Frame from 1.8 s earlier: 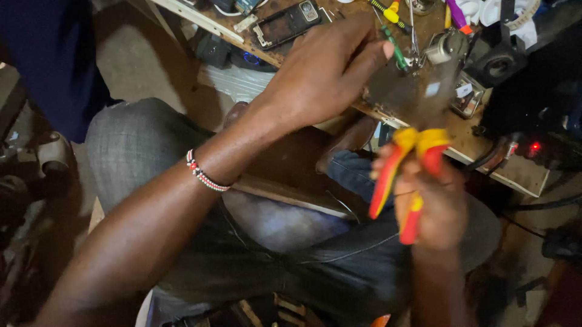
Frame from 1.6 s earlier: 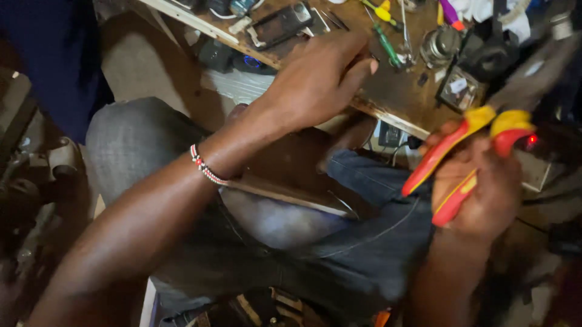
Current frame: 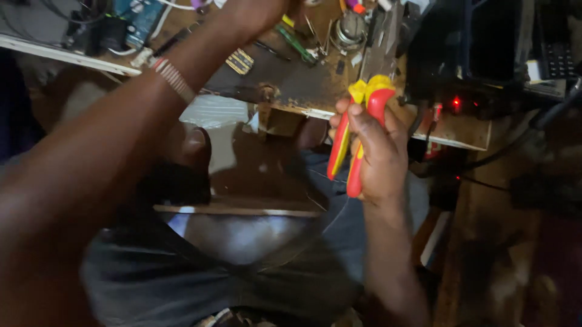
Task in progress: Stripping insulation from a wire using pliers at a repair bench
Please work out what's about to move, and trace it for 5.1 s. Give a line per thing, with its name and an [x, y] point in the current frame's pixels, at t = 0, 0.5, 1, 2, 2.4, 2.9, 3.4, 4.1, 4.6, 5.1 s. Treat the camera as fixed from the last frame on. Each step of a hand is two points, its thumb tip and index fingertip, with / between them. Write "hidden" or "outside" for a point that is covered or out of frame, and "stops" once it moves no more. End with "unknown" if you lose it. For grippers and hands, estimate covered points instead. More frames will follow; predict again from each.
red and yellow pliers: [371, 91] [290, 125] [280, 132] [275, 137] [270, 139] [269, 141] [270, 139] [294, 137] [373, 113] [325, 130]
dark flat metal file: hidden [223, 26] [210, 40] [196, 44] [193, 47] [201, 46] [197, 50] hidden hidden hidden
small white connector piece: [386, 5] [262, 46] [256, 53] [247, 60] [241, 64] [242, 69] [226, 69] hidden hidden hidden
left hand: outside/[296, 27] [212, 34]/[228, 23] [197, 56]/[199, 44] [192, 61]/[193, 51] [188, 52]/[193, 53] [194, 55]/[200, 54] [181, 49]/[201, 59] [266, 84]/[262, 77] unknown
right hand: [356, 108]/[350, 100] [275, 153]/[275, 140] [264, 160]/[267, 149] [259, 167]/[259, 151] [255, 170]/[256, 160] [254, 172]/[254, 164] [257, 171]/[260, 157] [285, 160]/[286, 143] [382, 88]/[370, 95] [324, 150]/[320, 139]

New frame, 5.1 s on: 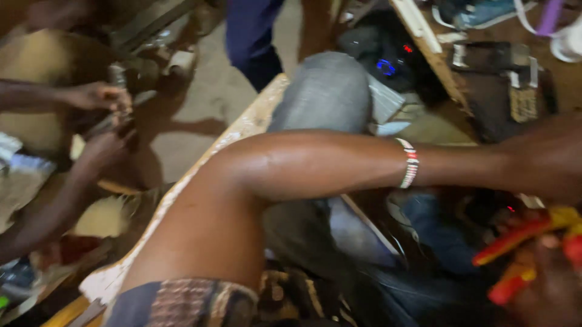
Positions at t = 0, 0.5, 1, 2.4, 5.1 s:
red and yellow pliers: [566, 225] outside outside outside outside
right hand: [555, 242]/[533, 221] [560, 243]/[555, 223] [554, 243]/[547, 228] [566, 241]/[551, 226] [542, 254]/[567, 248]

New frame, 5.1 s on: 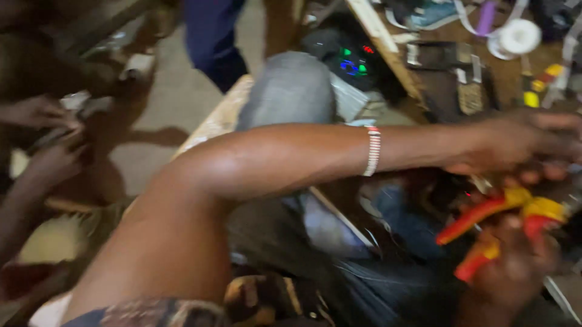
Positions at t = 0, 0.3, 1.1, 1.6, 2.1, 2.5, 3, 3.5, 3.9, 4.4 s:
red and yellow pliers: [532, 204] [533, 204] [538, 205] [535, 201] [538, 205] [542, 208] [535, 206] [551, 208] [538, 207] [529, 205]
left hand: [581, 148]/[577, 152] outside outside outside/[575, 147] outside/[581, 156] outside/[577, 159] outside/[577, 158] [560, 151]/[562, 153] [541, 161]/[575, 142] [524, 163]/outside
right hand: [495, 226]/[514, 218] [512, 217]/[503, 233] [521, 218]/[506, 205] [512, 218]/[497, 217] [523, 226]/[508, 207] [525, 227]/[509, 217] [515, 221]/[509, 201] [531, 224]/[514, 209] [518, 224]/[498, 215] [511, 222]/[496, 236]

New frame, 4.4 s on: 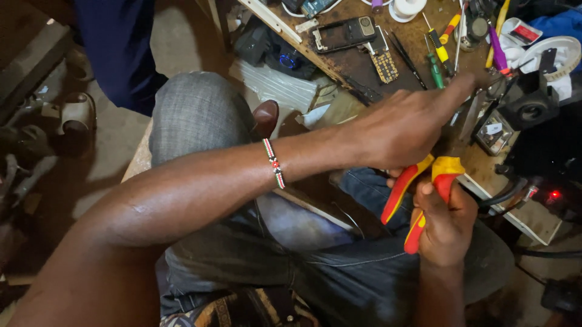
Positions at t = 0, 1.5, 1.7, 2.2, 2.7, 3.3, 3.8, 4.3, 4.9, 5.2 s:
red and yellow pliers: [437, 164] [446, 165] [446, 165] [451, 165] [449, 166] [451, 166] [450, 167] [451, 167] [456, 167] [458, 166]
dark flat metal file: [491, 87] [495, 79] [497, 79] [507, 79] [507, 80] [508, 79] [510, 80] [511, 77] [504, 70] [506, 66]
small white connector piece: hidden [472, 85] [474, 84] [484, 83] [481, 86] [478, 89] [479, 92] [484, 90] [491, 93] [496, 90]
left hand: [423, 127]/[477, 86] [463, 83]/[491, 77] [465, 84]/[489, 79] [474, 81]/[480, 90] [475, 82]/[468, 101] [468, 91]/[467, 96] [471, 97]/[470, 97] [478, 97]/[469, 105] [476, 89]/[469, 98] [478, 83]/[465, 87]
right hand: [425, 185]/[421, 200] [434, 186]/[423, 180] [434, 186]/[422, 170] [438, 187]/[427, 170] [433, 187]/[422, 178] [435, 187]/[426, 172] [433, 189]/[424, 176] [436, 190]/[424, 180] [441, 191]/[429, 176] [442, 188]/[433, 170]

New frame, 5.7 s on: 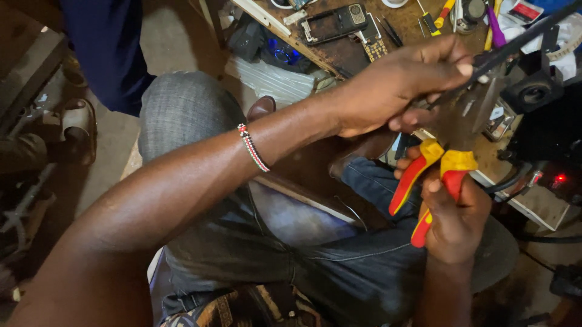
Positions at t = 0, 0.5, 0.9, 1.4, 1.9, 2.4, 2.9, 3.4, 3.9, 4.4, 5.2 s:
red and yellow pliers: [447, 157] [452, 158] [452, 158] [457, 160] [441, 153] [439, 153] [441, 149] [439, 150] [439, 153] [449, 148] [437, 151]
dark flat metal file: [498, 56] [507, 62] [507, 62] [515, 56] [494, 43] [493, 64] [492, 54] [490, 57] [489, 56] [492, 59] [503, 50]
small white connector piece: [483, 79] [484, 80] [486, 81] [488, 82] [479, 65] [472, 83] [473, 77] [473, 78] [473, 79] [480, 78] [470, 75]
left hand: [466, 74]/[459, 78] [476, 84]/[460, 86] [476, 104]/[456, 84] [475, 83]/[459, 82] [469, 73]/[447, 70] [467, 91]/[442, 91] [464, 84]/[443, 85] [464, 88]/[439, 90] [457, 71]/[438, 91] [461, 76]/[447, 104] [468, 70]/[445, 90]
right hand: [431, 183]/[421, 166] [435, 182]/[422, 165] [436, 184]/[423, 167] [442, 182]/[430, 160] [427, 178]/[413, 169] [434, 176]/[417, 184] [434, 172]/[414, 175] [429, 170]/[417, 180] [415, 166]/[411, 164] [418, 158]/[428, 159] [424, 173]/[411, 149]

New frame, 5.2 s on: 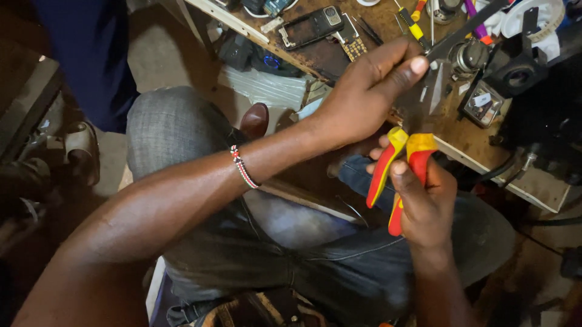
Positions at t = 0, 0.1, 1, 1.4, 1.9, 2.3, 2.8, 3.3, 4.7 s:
red and yellow pliers: [412, 143] [413, 142] [423, 137] [423, 138] [416, 138] [414, 139] [416, 141] [496, 135] [441, 132]
dark flat metal file: [453, 39] [453, 40] [448, 48] [435, 40] [441, 49] [436, 46] [409, 34] [388, 25] hidden
left hand: [422, 62]/[406, 82] [424, 64]/[414, 81] [423, 71]/[411, 88] [418, 61]/[409, 73] [419, 72]/[405, 82] [411, 60]/[402, 73] [378, 18]/[388, 49] [385, 44]/[394, 38] [449, 53]/[435, 40]
right hand: [399, 165]/[389, 142] [400, 164]/[391, 143] [404, 156]/[403, 145] [407, 160]/[407, 138] [403, 159]/[397, 149] [397, 159]/[392, 154] [398, 159]/[401, 138] [484, 152]/[472, 140] [429, 148]/[415, 148]

